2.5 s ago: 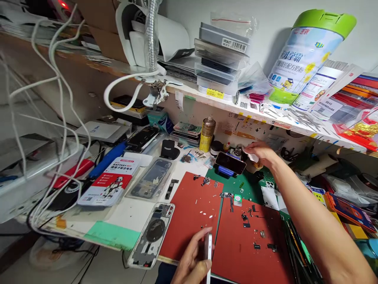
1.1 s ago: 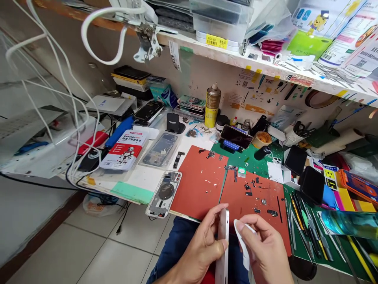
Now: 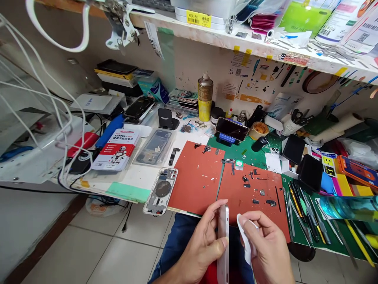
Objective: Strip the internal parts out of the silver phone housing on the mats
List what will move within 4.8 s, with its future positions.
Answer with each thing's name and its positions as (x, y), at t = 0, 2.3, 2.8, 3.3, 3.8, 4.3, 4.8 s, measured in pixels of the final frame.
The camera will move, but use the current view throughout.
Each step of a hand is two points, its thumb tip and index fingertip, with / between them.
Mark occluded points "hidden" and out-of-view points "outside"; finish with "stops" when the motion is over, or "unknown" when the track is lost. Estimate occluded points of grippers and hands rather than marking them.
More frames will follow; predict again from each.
white cleaning cloth: (245, 239) hidden hidden hidden hidden (323, 224) (323, 224)
silver phone housing with white ring: (223, 245) hidden (188, 205) (174, 194) (173, 190) stops
silver phone housing with black coil: (161, 191) (161, 192) (129, 208) (130, 213) (193, 219) (214, 213) (218, 214)
left hand: (227, 241)/(224, 203) (168, 200)/(148, 186) (131, 214)/(118, 201) (117, 231)/(119, 208) (171, 238)/(161, 195) (207, 206)/(194, 187) (214, 206)/(199, 187)

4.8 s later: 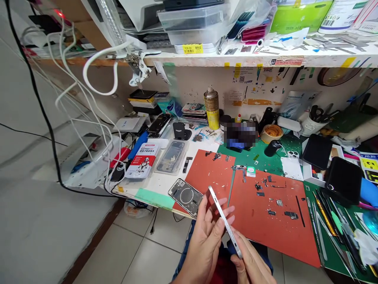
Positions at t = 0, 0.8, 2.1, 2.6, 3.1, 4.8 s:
silver phone housing with black coil: (225, 222) (228, 218) hidden (235, 212) (238, 204) (245, 204)
right hand: (237, 252)/(232, 236) (241, 246)/(237, 234) (244, 233)/(237, 235) (247, 226)/(239, 223) (246, 216)/(236, 214) (256, 208)/(250, 215)

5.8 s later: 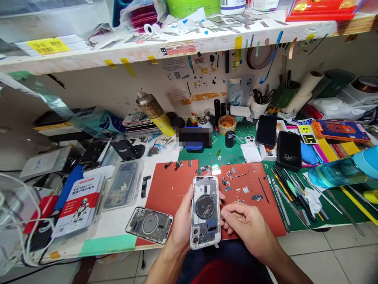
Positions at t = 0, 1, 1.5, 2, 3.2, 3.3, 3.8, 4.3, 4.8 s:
white cleaning cloth: (312, 200) (312, 200) (312, 200) (312, 200) (312, 200) (312, 200) (312, 200) (313, 197) (262, 251)
silver phone housing with black coil: (205, 211) (185, 240) (196, 243) (160, 229) (124, 179) stops
left hand: (197, 185)/(219, 188) (146, 236)/(168, 211) (134, 251)/(155, 225) (82, 261)/(116, 229) (184, 268)/(189, 255) (192, 264)/(197, 250) (232, 246)/(231, 239) (249, 236)/(248, 237) (257, 247)/(255, 249)
right hand: (223, 210)/(219, 223) outside/(205, 238) unknown

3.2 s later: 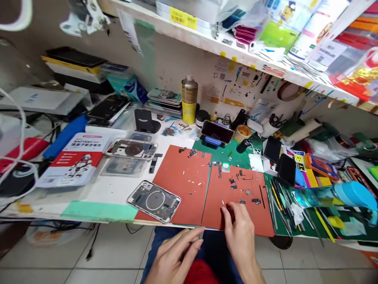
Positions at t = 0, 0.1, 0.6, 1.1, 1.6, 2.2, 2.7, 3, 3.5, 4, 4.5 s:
white cleaning cloth: (297, 215) (297, 215) (297, 215) (299, 210) (260, 242) (251, 248) (254, 248) (254, 250) (253, 250) (250, 252) (245, 251)
left hand: (197, 243)/(204, 232) (205, 241)/(213, 229) (244, 231)/(234, 230) (260, 225)/(251, 229) (270, 232)/(260, 237) (262, 235)/(257, 237) (263, 242)/(263, 241) (261, 239)/(260, 237) (258, 239)/(259, 236) (253, 234)/(255, 233) (245, 233)/(251, 236)
right hand: (227, 207)/(225, 206) (225, 204)/(221, 205) (244, 231)/(237, 236) (307, 210)/(302, 211) (280, 242)/(268, 240) (259, 240)/(249, 238) (258, 237)/(252, 244) (258, 239)/(250, 239) (255, 239)/(247, 235) (253, 237)/(245, 233) (250, 236)/(242, 232)

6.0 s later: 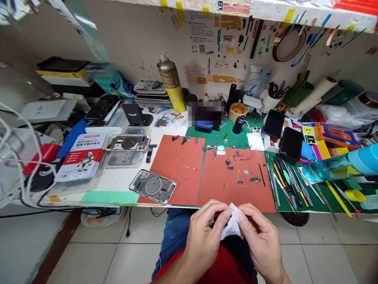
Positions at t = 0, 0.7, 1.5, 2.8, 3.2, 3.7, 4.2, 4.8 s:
left hand: (230, 211)/(232, 217) (235, 211)/(231, 220) (237, 209)/(234, 217) (233, 208)/(233, 220) (235, 209)/(233, 217) (229, 210)/(230, 213) (226, 205)/(227, 211) (222, 205)/(222, 211)
right hand: (238, 214)/(231, 217) (235, 214)/(231, 214) (243, 212)/(238, 215) (234, 216)/(229, 221) (235, 217)/(231, 226) (232, 213)/(224, 220) (228, 210)/(221, 214) (234, 209)/(230, 206)

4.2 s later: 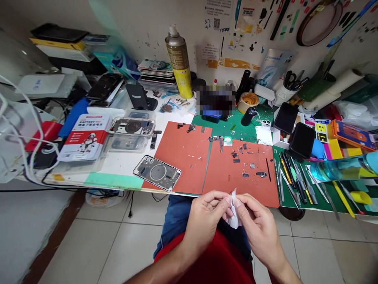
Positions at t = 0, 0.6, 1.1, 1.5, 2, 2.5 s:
left hand: (234, 197)/(233, 203) (230, 197)/(229, 203) (227, 200)/(229, 202) (224, 208)/(223, 212) (234, 208)/(226, 204) (222, 209)/(229, 208)
right hand: (235, 202)/(227, 205) (242, 201)/(236, 199) (243, 199)/(233, 196) (231, 208)/(226, 207) (236, 204)/(229, 205) (237, 202)/(231, 202)

